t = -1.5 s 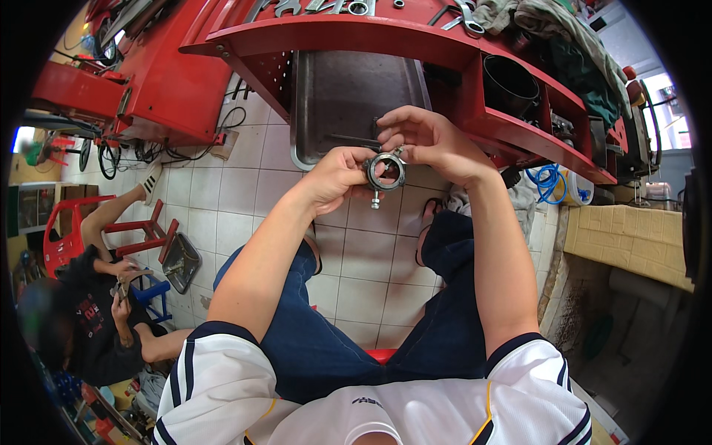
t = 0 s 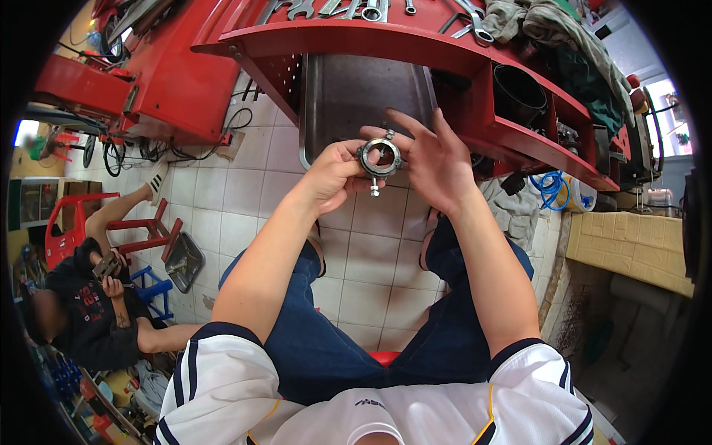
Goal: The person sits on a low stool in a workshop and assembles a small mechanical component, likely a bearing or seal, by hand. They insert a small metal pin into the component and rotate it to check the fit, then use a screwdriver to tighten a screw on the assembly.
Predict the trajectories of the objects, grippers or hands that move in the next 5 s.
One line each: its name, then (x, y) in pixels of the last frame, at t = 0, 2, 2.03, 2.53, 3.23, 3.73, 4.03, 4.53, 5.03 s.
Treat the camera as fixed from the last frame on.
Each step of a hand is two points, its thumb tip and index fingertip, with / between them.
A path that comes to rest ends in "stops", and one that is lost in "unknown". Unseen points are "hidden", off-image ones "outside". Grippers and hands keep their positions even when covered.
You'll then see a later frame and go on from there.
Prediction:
metal ring collar with radial bolts: (379, 157) (383, 159) (382, 159) (382, 161) (393, 172) stops
left hand: (377, 154)/(384, 153) (380, 160)/(386, 155) (380, 159)/(386, 154) (378, 158)/(388, 157) (391, 172)/(397, 172) stops
right hand: (441, 107)/(386, 114) (399, 138)/(396, 116) (399, 138)/(395, 115) (394, 140)/(382, 119) (401, 147)/(412, 164) (409, 152)/(401, 153) (403, 155)/(399, 155) (401, 153)/(403, 157) (405, 141)/(407, 154)

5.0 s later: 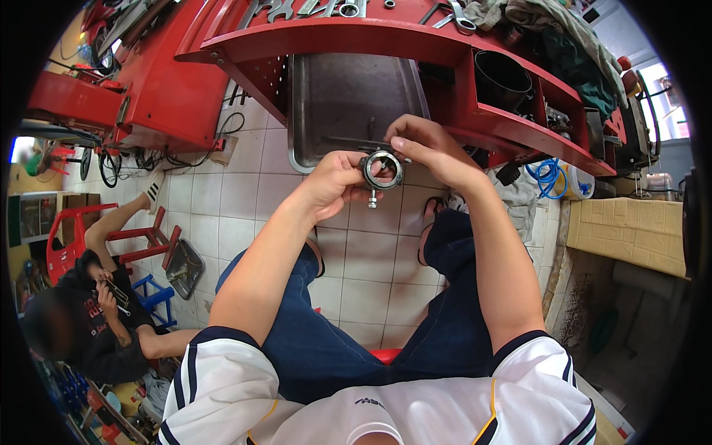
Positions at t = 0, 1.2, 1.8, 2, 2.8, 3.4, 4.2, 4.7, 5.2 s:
metal ring collar with radial bolts: (382, 170) (377, 168) (381, 175) (380, 172) (379, 169) (370, 163) (365, 165) (343, 165) (329, 163)
left hand: (379, 167)/(387, 167) (375, 166)/(382, 167) (378, 172)/(385, 176) (377, 170)/(384, 171) (376, 171)/(382, 168) (366, 160)/(377, 167) (361, 159)/(369, 157) (317, 150)/(346, 149) (313, 142)/(330, 150)
right hand: (390, 136)/(394, 149) (390, 135)/(392, 144) (374, 140)/(397, 160) (387, 128)/(393, 148) (394, 129)/(395, 152) (411, 100)/(396, 149) (379, 151)/(385, 142) (378, 154)/(388, 145) (381, 161)/(383, 151)

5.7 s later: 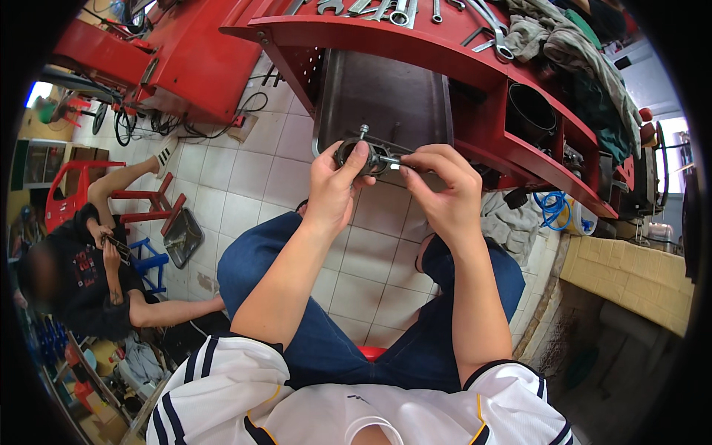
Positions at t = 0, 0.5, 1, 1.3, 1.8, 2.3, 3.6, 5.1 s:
metal ring collar with radial bolts: (362, 158) (362, 160) (361, 163) (358, 167) (355, 164) (356, 165) (363, 172) (374, 178)
silver bolt: (392, 161) (397, 172) (395, 168) (392, 174) (392, 165) (393, 169) (402, 183) (402, 174)
left hand: (362, 141)/(365, 151) (376, 154)/(369, 154) (383, 167)/(368, 158) (382, 169)/(367, 159) (359, 159)/(359, 159) (360, 162)/(360, 161) (378, 172)/(367, 170) (384, 181)/(376, 176)
right hand: (409, 171)/(409, 158) (402, 180)/(404, 168) (404, 169)/(407, 165) (402, 175)/(408, 170) (408, 172)/(411, 157) (406, 179)/(411, 164) (396, 188)/(402, 174) (401, 173)/(408, 160)

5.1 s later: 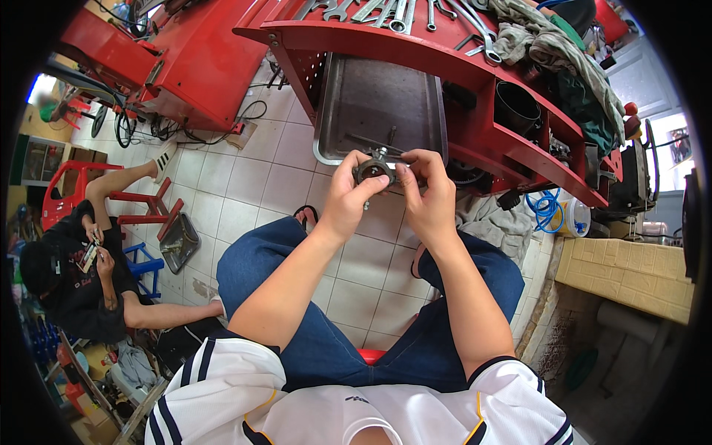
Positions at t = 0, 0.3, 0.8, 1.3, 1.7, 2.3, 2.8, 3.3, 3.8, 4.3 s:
silver bolt: (400, 170) (402, 169) (403, 160) (411, 163) (412, 170) (407, 163) (409, 164) (410, 165) (412, 166) (418, 173)
left hand: (384, 176)/(376, 173) (386, 178)/(378, 173) (369, 165)/(370, 156) (372, 171)/(378, 156) (375, 174)/(380, 161) (369, 170)/(374, 157) (382, 168)/(382, 158) (375, 167)/(380, 157) (377, 168)/(383, 159) (383, 176)/(391, 164)
right hand: (399, 169)/(406, 157) (402, 167)/(408, 154) (402, 163)/(410, 137) (398, 160)/(411, 135) (394, 161)/(413, 139) (398, 159)/(411, 135) (404, 155)/(417, 136) (403, 155)/(417, 137) (401, 157)/(416, 136) (401, 160)/(414, 142)

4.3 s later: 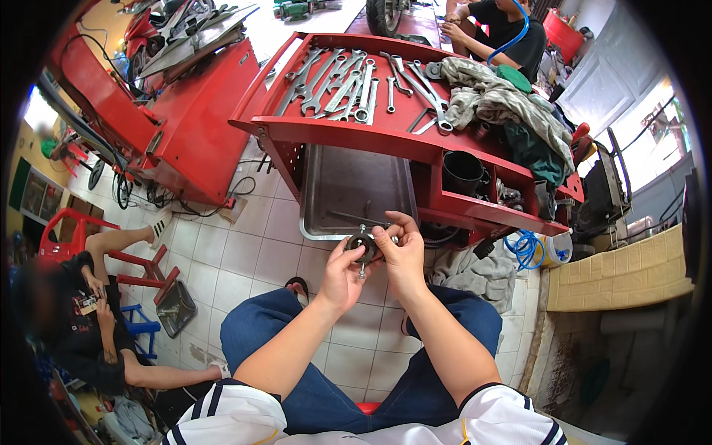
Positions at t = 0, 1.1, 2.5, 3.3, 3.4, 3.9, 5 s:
silver bolt: (390, 240) (378, 231) (393, 265) (372, 237) (376, 238) (372, 238) hidden
left hand: (360, 247)/(366, 236) (352, 232)/(362, 230) (382, 257)/(374, 254) (345, 227)/(354, 237) stops
right hand: (374, 231)/(385, 214) (382, 238)/(381, 218) (414, 213)/(386, 208) (377, 248)/(378, 236) (381, 243)/(381, 234) stops

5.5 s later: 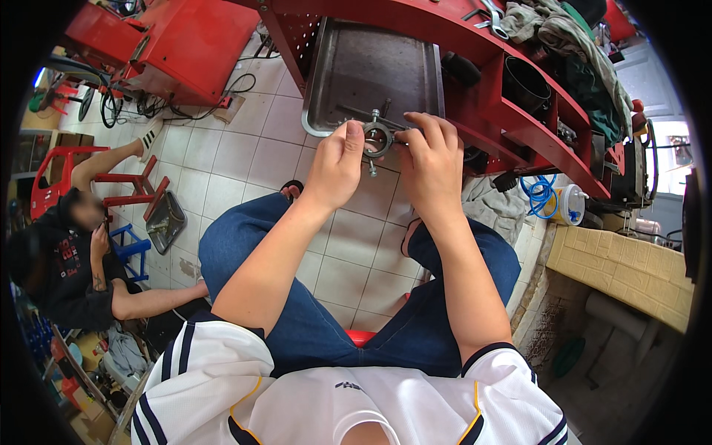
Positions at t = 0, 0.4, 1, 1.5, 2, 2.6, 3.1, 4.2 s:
left hand: (351, 119)/(379, 139) (344, 119)/(379, 140) (344, 119)/(378, 138) (346, 121)/(380, 141) (329, 111)/(375, 132) (330, 113)/(377, 135) (336, 117)/(380, 141) (337, 117)/(379, 144)
right hand: (408, 151)/(404, 134) (406, 148)/(405, 125) (402, 146)/(405, 121) (403, 149)/(403, 139) (396, 139)/(398, 125) (411, 124)/(399, 133) (406, 127)/(401, 160) (400, 132)/(399, 161)

